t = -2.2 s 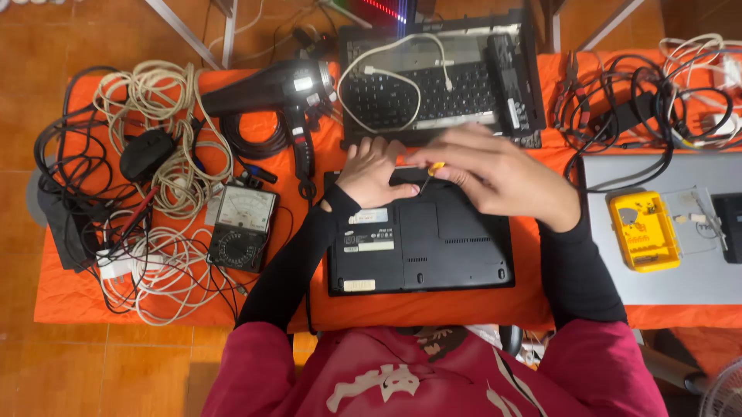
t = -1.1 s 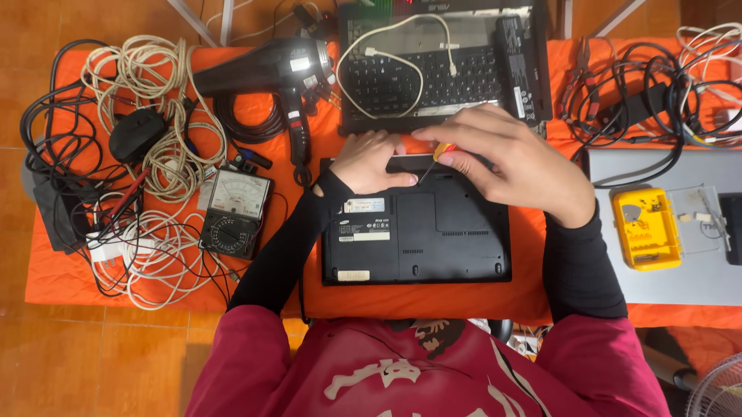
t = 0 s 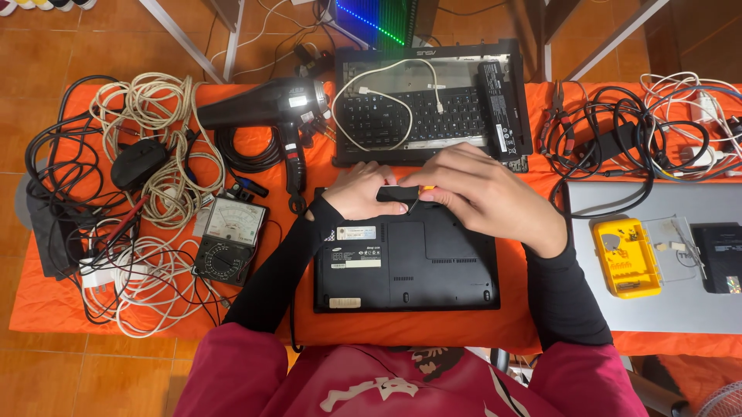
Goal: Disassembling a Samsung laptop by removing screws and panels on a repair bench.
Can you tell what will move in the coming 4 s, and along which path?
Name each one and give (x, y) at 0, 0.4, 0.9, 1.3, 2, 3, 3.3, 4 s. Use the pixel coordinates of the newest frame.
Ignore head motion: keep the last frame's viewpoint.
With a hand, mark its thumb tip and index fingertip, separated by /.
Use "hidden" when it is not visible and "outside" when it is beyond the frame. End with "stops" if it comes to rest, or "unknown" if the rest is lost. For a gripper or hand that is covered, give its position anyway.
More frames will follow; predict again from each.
right hand: (423, 200)/(408, 183) (424, 201)/(411, 184) (423, 198)/(407, 179) (423, 196)/(405, 167) (426, 186)/(409, 155) (426, 190)/(409, 163) (415, 197)/(400, 179) (422, 192)/(404, 168)

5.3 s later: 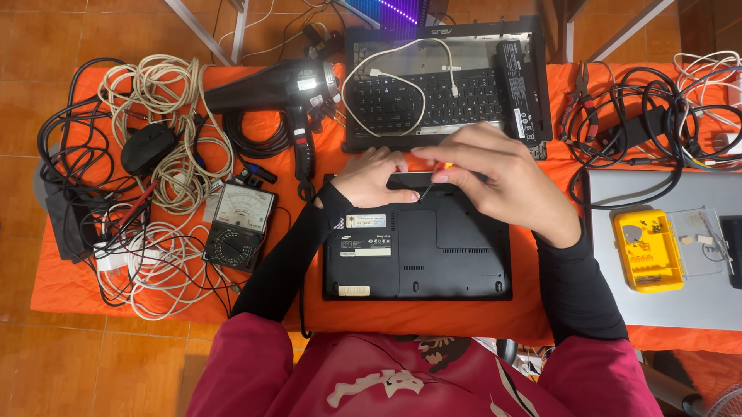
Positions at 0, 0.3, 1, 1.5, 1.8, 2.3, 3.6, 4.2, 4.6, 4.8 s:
right hand: (435, 181)/(421, 153) (430, 186)/(414, 158) (445, 179)/(425, 157) (437, 178)/(423, 155) (433, 190)/(417, 168) (433, 189)/(421, 171) (432, 193)/(417, 172) (437, 186)/(421, 161) (437, 189)/(421, 175) (432, 198)/(413, 176)

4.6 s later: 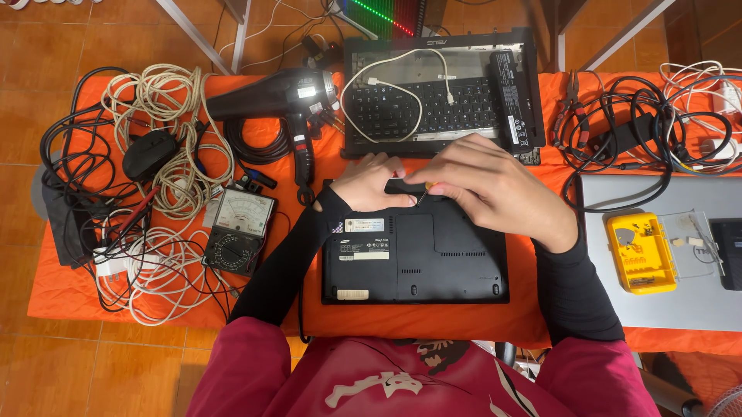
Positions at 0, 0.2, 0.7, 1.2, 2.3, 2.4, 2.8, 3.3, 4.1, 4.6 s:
right hand: (434, 193)/(418, 179) (429, 201)/(410, 179) (429, 198)/(411, 174) (427, 200)/(410, 174) (428, 199)/(414, 178) (432, 193)/(421, 177) (429, 196)/(413, 176) (431, 200)/(410, 171) (442, 186)/(417, 160) (436, 195)/(411, 173)

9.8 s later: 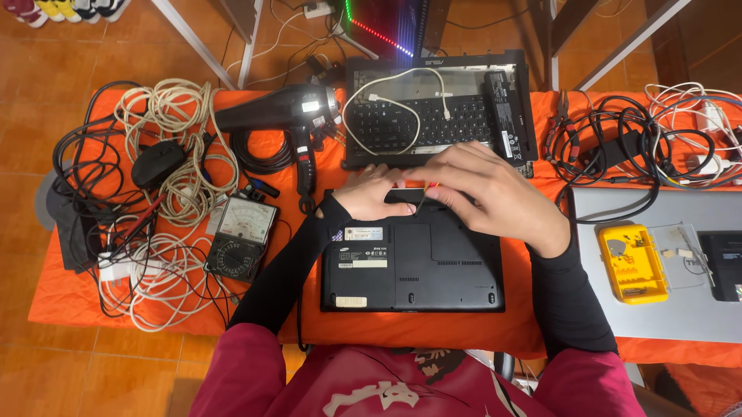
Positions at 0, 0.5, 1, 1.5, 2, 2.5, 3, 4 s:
yellow and red handled screwdriver: (427, 191) (427, 188) (430, 187) (428, 195) (435, 180) (435, 177) (437, 179) (431, 186)
right hand: (427, 196)/(409, 178) (427, 201)/(411, 179) (426, 198)/(409, 178) (432, 196)/(415, 182) (435, 190)/(418, 167) (432, 186)/(418, 167) (444, 177)/(430, 168) (433, 199)/(419, 176)

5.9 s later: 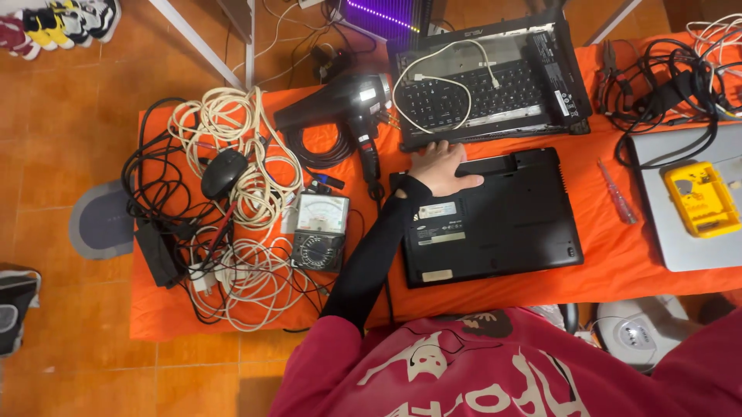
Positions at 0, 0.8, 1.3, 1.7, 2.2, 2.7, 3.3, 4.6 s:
yellow and red handled screwdriver: hidden hidden (555, 118) (458, 193) (436, 222) (478, 234) (485, 246) (563, 235)
left hand: (480, 183)/(459, 161) (482, 184)/(462, 161) (488, 168)/(478, 137) (449, 179)/(467, 181) (455, 223)/(469, 225) (506, 236)/(491, 230) (500, 231)/(490, 223) (551, 246)/(550, 213)

